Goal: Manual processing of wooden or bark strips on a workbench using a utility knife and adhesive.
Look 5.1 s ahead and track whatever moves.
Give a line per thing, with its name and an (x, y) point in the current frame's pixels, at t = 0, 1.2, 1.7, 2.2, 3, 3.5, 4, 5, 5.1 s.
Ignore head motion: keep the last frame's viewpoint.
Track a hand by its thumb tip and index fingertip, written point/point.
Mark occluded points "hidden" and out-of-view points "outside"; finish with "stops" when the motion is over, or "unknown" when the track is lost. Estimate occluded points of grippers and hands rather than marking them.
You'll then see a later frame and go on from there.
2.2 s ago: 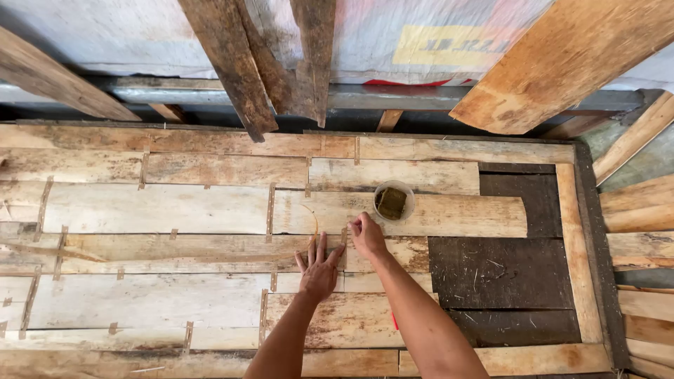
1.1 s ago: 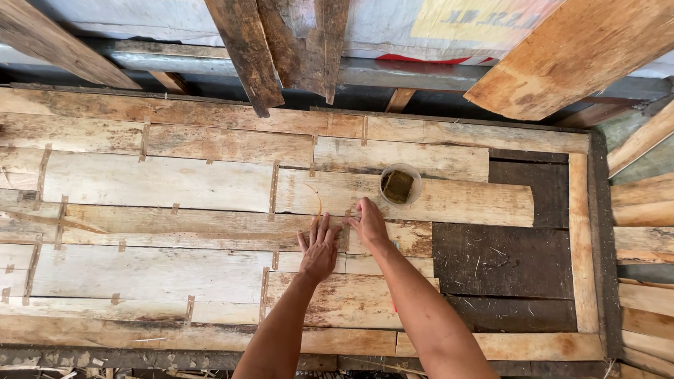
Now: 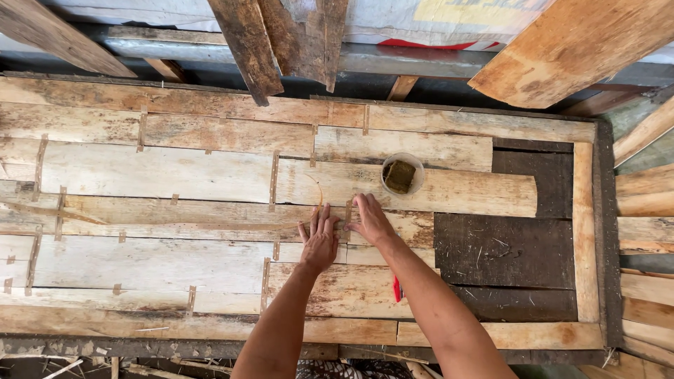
right hand: (344, 230)/(355, 203) (350, 206)/(360, 201) (346, 208)/(362, 201) (349, 210)/(363, 203) (347, 201)/(363, 201) (344, 213)/(362, 201) (351, 229)/(369, 222) (349, 245)/(363, 219) (347, 247)/(361, 223)

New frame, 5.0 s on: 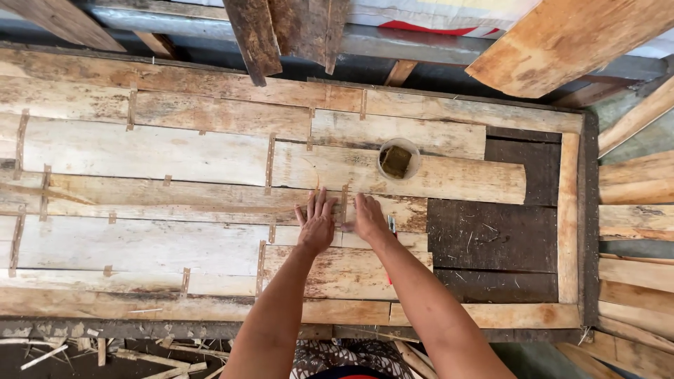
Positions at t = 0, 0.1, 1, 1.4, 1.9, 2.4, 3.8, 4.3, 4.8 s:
long brown paper tape strip: (166, 207) (166, 207) (165, 204) (162, 205) (158, 204) (152, 201) (171, 206) stops
medium brown paper tape piece: hidden hidden hidden hidden hidden (315, 219) (375, 205) (394, 152) (398, 149)
left hand: (331, 220)/(334, 199) (329, 221)/(334, 198) (294, 206)/(293, 205) (314, 217)/(314, 215) (308, 228)/(308, 228) (292, 226)/(302, 217) (368, 216)/(364, 216) (383, 173)/(383, 184) (391, 162)/(386, 182)
right hand: (343, 229)/(357, 203) (341, 231)/(355, 207) (356, 211)/(356, 204) (328, 218)/(327, 214) (315, 232)/(319, 227) (331, 221)/(330, 222) (377, 199)/(378, 200) (407, 156)/(426, 147) (384, 165)/(418, 149)

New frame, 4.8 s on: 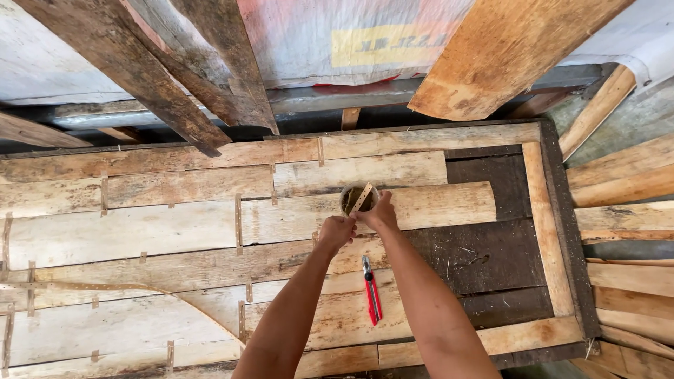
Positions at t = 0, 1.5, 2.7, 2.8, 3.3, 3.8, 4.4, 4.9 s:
medium brown paper tape piece: (361, 199) (360, 245) (326, 301) stops
left hand: (355, 213)/(354, 232) (354, 272)/(354, 281) (326, 330)/(330, 334) stops
right hand: (351, 215)/(383, 193) (375, 224)/(373, 225) (327, 275)/(331, 275) (323, 273)/(326, 274) stops

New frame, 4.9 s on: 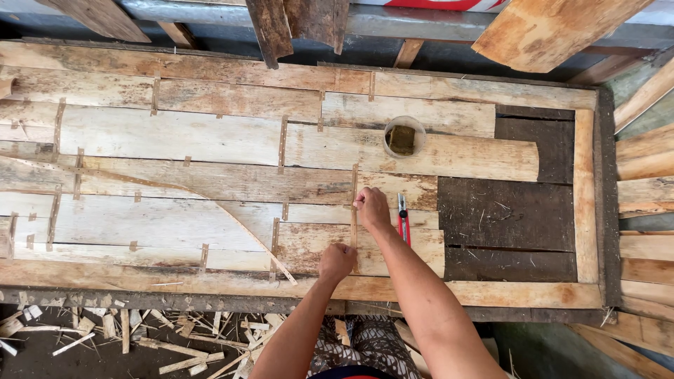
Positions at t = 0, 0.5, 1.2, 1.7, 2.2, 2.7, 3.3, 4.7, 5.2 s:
left hand: (354, 250)/(353, 257) (357, 244)/(347, 256) (341, 230)/(344, 207) stops
right hand: (354, 202)/(359, 201) (354, 203)/(359, 202) (356, 200)/(360, 198) (346, 202)/(360, 203) (350, 202)/(365, 202) (351, 207)/(365, 200) (349, 212)/(363, 201) (353, 220)/(364, 210) (349, 215)/(363, 208)

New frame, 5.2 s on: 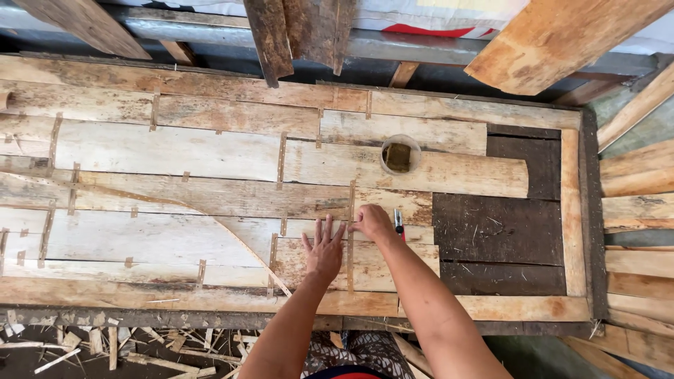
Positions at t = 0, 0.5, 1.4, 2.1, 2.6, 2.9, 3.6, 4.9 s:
short brown paper tape piece: hidden hidden hidden (367, 270) (325, 261) (315, 259) (330, 237) (400, 179)
left hand: (340, 245)/(343, 223) (339, 245)/(342, 222) (356, 271)/(350, 276) (367, 282)/(363, 281) (325, 270)/(323, 271) (317, 271)/(316, 274) (326, 245)/(325, 244) (389, 196)/(383, 202)
right hand: (348, 231)/(362, 224) (347, 224)/(362, 214) (346, 247)/(357, 220) (345, 245)/(356, 216) (346, 243)/(354, 218) (351, 250)/(361, 223) (347, 246)/(358, 221) (397, 183)/(399, 184)

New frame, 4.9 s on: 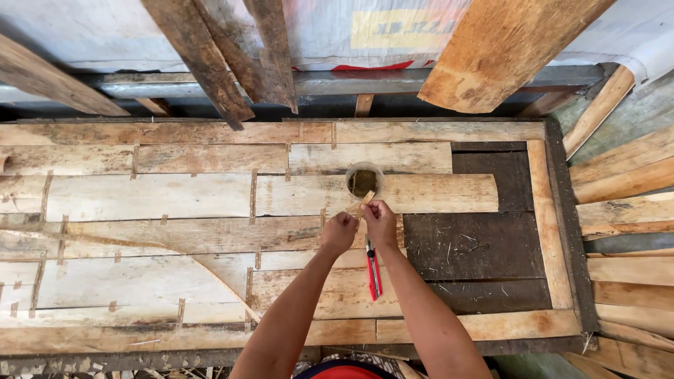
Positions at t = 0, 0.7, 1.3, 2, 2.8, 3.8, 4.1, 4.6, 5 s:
clear plastic cup with sponge: (364, 181) (363, 182) (357, 200) stops
short brown paper tape piece: (365, 201) (361, 186) (357, 225) (311, 259) (297, 255) (297, 234) (293, 228) stops
left hand: (356, 218)/(352, 224) (361, 197)/(355, 212) (353, 237)/(349, 246) (304, 279)/(304, 285) (289, 274)/(287, 280) (292, 248)/(291, 253) (292, 240)/(291, 246) (295, 242)/(293, 249) (297, 243)/(293, 250)
right hand: (362, 205)/(365, 206) (355, 195)/(382, 177) (356, 208)/(378, 200) (319, 248)/(323, 244) (306, 241)/(307, 242) (299, 219)/(303, 220) (294, 213)/(298, 213) stops

